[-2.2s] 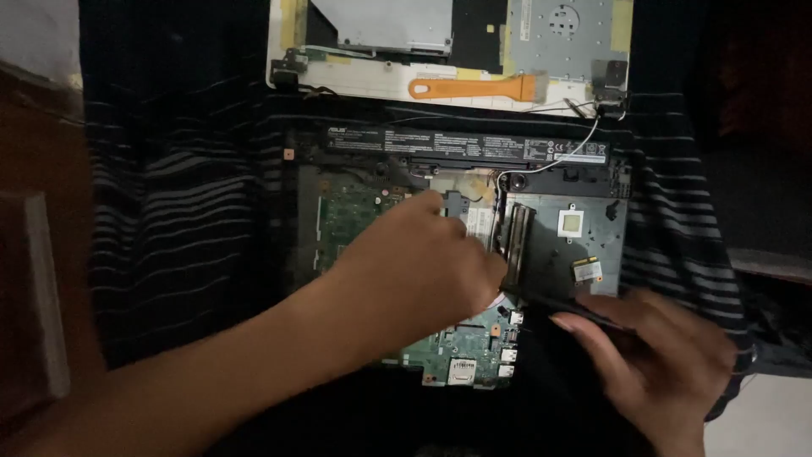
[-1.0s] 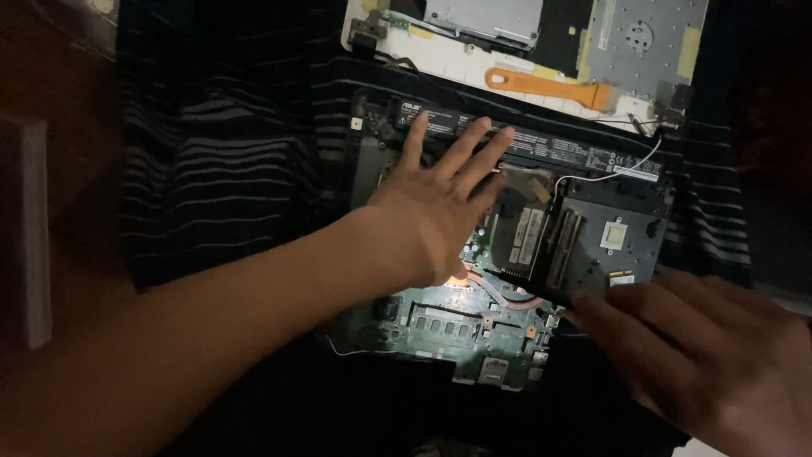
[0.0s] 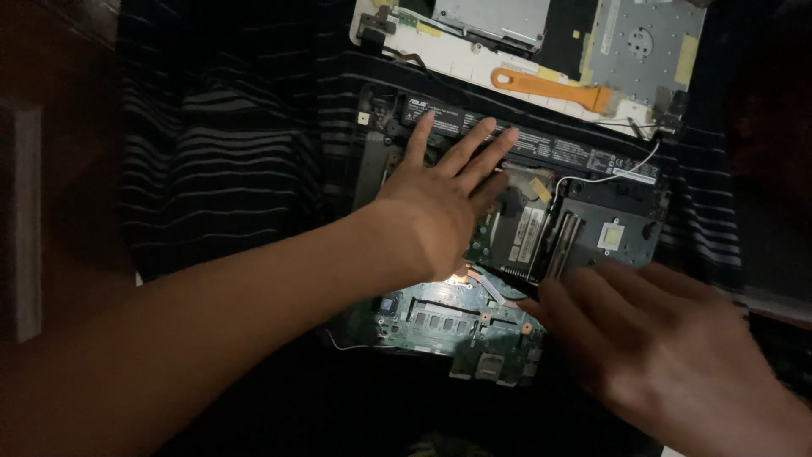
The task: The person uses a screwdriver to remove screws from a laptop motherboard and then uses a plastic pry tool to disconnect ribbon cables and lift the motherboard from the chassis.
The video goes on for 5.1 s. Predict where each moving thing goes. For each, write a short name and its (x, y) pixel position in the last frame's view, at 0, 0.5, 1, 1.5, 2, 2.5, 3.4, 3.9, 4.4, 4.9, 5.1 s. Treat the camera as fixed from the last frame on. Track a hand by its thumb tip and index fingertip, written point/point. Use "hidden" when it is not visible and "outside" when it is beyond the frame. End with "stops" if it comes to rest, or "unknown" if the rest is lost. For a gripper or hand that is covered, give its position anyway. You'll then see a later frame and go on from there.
black precision screwdriver: (520, 284) (518, 283) (512, 281) (515, 279) (525, 289) (524, 283) (504, 282) (511, 288) (514, 284) (517, 288) (504, 285)
left hand: (464, 280)/(509, 174) (435, 264)/(508, 173) (447, 277)/(508, 175) (428, 286)/(509, 177) (423, 285)/(511, 176) (423, 285)/(507, 178) (424, 284)/(509, 178) (422, 287)/(509, 178) (422, 281)/(507, 178) (427, 288)/(509, 177) (427, 287)/(507, 179)
right hand: (533, 330)/(561, 319) (533, 323)/(548, 312) (564, 319)/(540, 312) (568, 324)/(541, 306) (545, 337)/(576, 327) (534, 324)/(595, 329) (557, 322)/(522, 285) (533, 328)/(538, 321) (542, 322)/(553, 315) (523, 322)/(576, 340) (549, 331)/(528, 314)

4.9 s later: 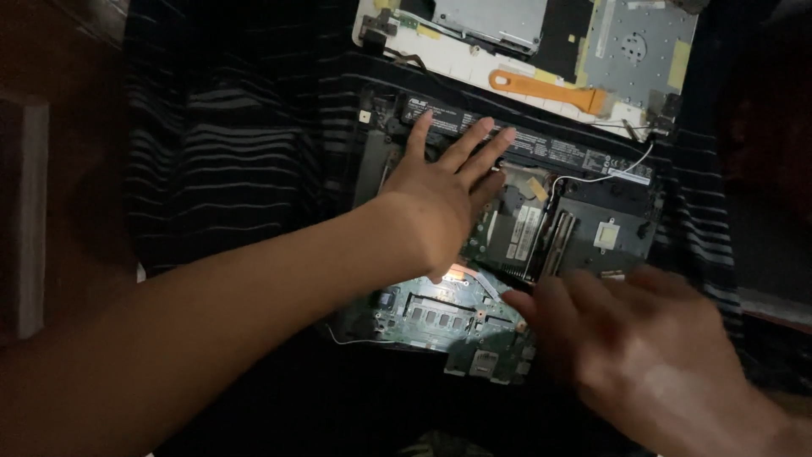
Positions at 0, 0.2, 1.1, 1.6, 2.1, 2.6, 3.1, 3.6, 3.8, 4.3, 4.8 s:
black precision screwdriver: (511, 282) (499, 279) (504, 283) (508, 284) (515, 283) (516, 293) (518, 284) (560, 283) (640, 280) (676, 260) (688, 266)
left hand: (423, 283)/(505, 175) (424, 282)/(504, 177) (422, 282)/(503, 176) (419, 282)/(505, 177) (422, 282)/(503, 176) (424, 287)/(505, 178) (420, 285)/(502, 176) (432, 287)/(505, 177) (470, 267)/(522, 180) (456, 249)/(522, 203) (448, 225)/(500, 204)
right hand: (517, 315)/(568, 333) (542, 323)/(522, 306) (548, 342)/(515, 307) (523, 328)/(535, 332) (519, 324)/(549, 326) (589, 373)/(530, 314) (524, 321)/(569, 323) (589, 297)/(598, 277) (714, 312)/(690, 290) (721, 247)/(701, 257) (699, 277)/(715, 261)

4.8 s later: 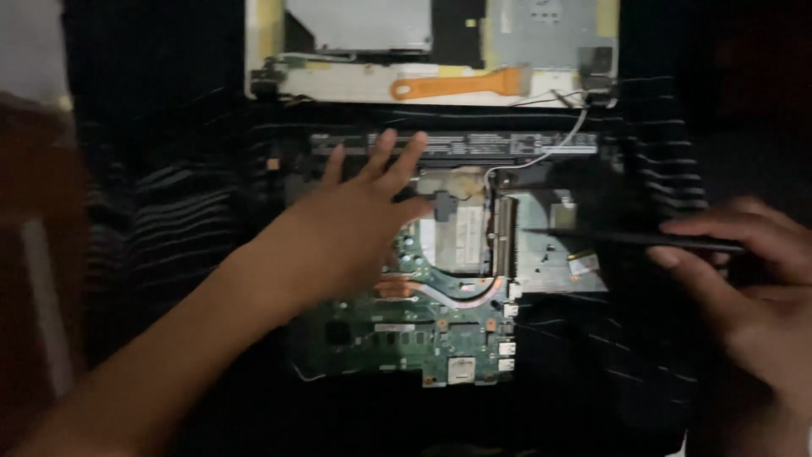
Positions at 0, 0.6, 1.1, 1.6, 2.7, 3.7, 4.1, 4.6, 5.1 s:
black precision screwdriver: (641, 239) (658, 288) (652, 282) (644, 281) (617, 259) (644, 248) (650, 249) stops
left hand: (369, 251)/(425, 216) (393, 258)/(423, 214) (400, 260)/(420, 214) (401, 254)/(425, 204) (516, 255)/(533, 232) (523, 253)/(494, 251) (540, 247)/(521, 238) (550, 242)/(537, 237) (551, 247)/(542, 232)
right hand: (654, 249)/(669, 229) (657, 304)/(666, 272) (652, 296)/(657, 269) (651, 298)/(656, 272) (642, 271)/(647, 249) (658, 252)/(679, 243) (666, 255)/(687, 243) stops

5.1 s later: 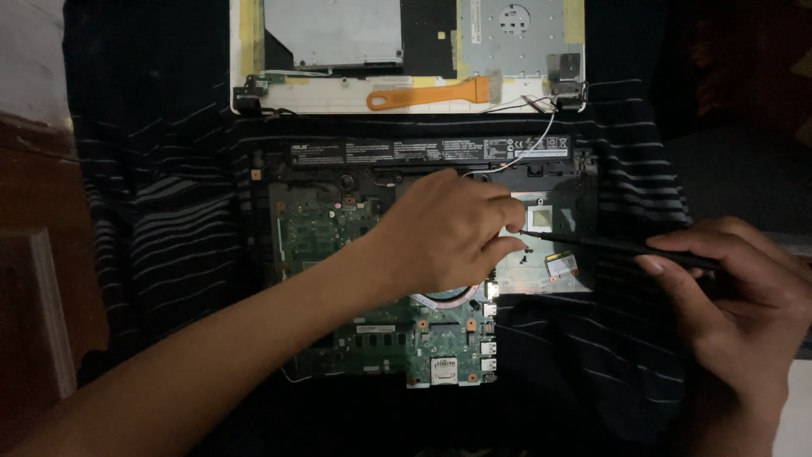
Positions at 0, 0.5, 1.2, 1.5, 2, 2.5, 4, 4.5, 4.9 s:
black precision screwdriver: (622, 248) (623, 248) (615, 250) (543, 304) (446, 302) (488, 311) (491, 293) (490, 287) (489, 283)
left hand: (522, 247)/(514, 233) (520, 238)/(517, 237) (507, 253)/(516, 205) (394, 281)/(407, 195) (359, 302)/(394, 183) (293, 273)/(383, 173) (336, 302)/(389, 180) (353, 288)/(389, 180) (337, 279)/(390, 180)
right hand: (637, 250)/(655, 244) (635, 252)/(655, 244) (631, 262)/(651, 249) (539, 319)/(541, 297) (452, 320)/(460, 304) (505, 319)/(504, 307) (515, 304)/(508, 291) (509, 300)/(505, 287) (510, 298)/(504, 284)

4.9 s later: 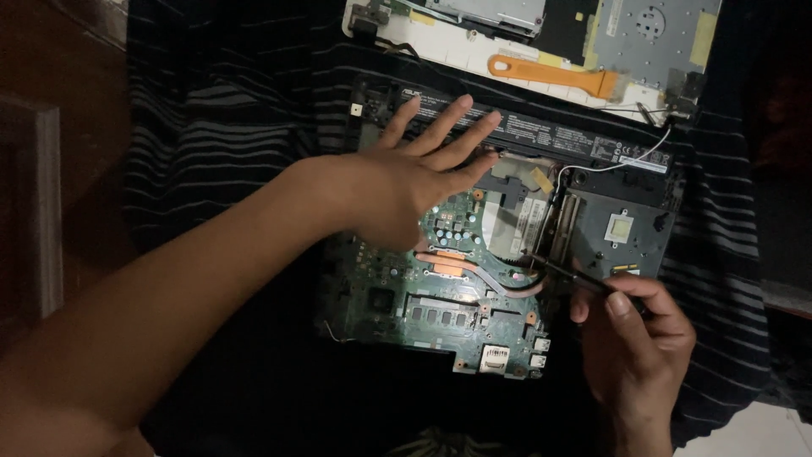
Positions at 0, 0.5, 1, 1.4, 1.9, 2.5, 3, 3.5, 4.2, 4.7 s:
black precision screwdriver: (590, 282) (594, 287) (592, 290) (589, 279) (570, 261) stops
left hand: (414, 245)/(497, 153) (430, 260)/(498, 154) (423, 257)/(498, 153) (444, 272)/(500, 154) (392, 233)/(494, 147) (403, 268)/(488, 148) stops
right hand: (613, 301)/(608, 286) (620, 305)/(613, 290) (618, 308)/(611, 292) (611, 300)/(604, 284) (598, 278)/(592, 272) stops

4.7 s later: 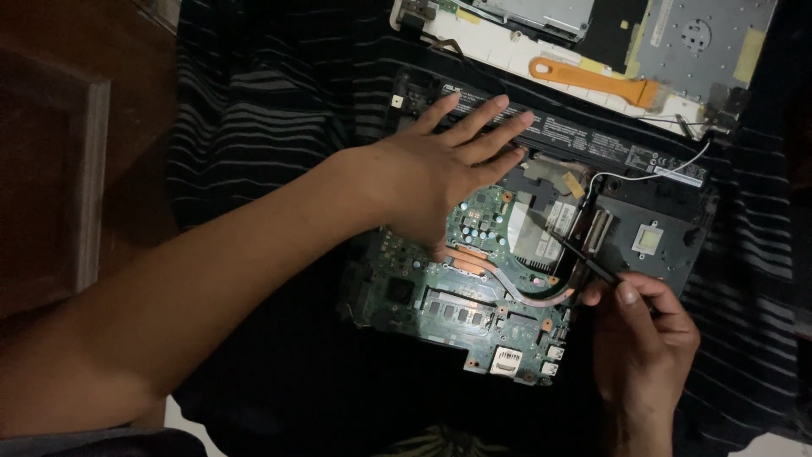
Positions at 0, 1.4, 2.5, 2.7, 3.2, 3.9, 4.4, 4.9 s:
black precision screwdriver: (595, 267) (539, 266) (489, 253) (487, 252) (480, 255) (525, 297) (518, 332) (515, 328)
green laptop motherboard: (462, 259) (462, 259) (462, 259) (462, 259) (462, 259) (472, 283) (468, 290) (468, 289)
left hand: (432, 262)/(525, 152) (425, 291)/(412, 261) (473, 347)/(458, 254) (444, 298)/(404, 239) (442, 284)/(387, 219) (405, 273)/(407, 258) (417, 281)/(432, 269) (408, 274)/(433, 267)
right hand: (624, 289)/(617, 278) (559, 287)/(571, 270) (537, 297)/(507, 263) (537, 307)/(503, 260) (527, 311)/(501, 262) (567, 333)/(566, 293) (547, 386)/(542, 347) (542, 388)/(536, 340)

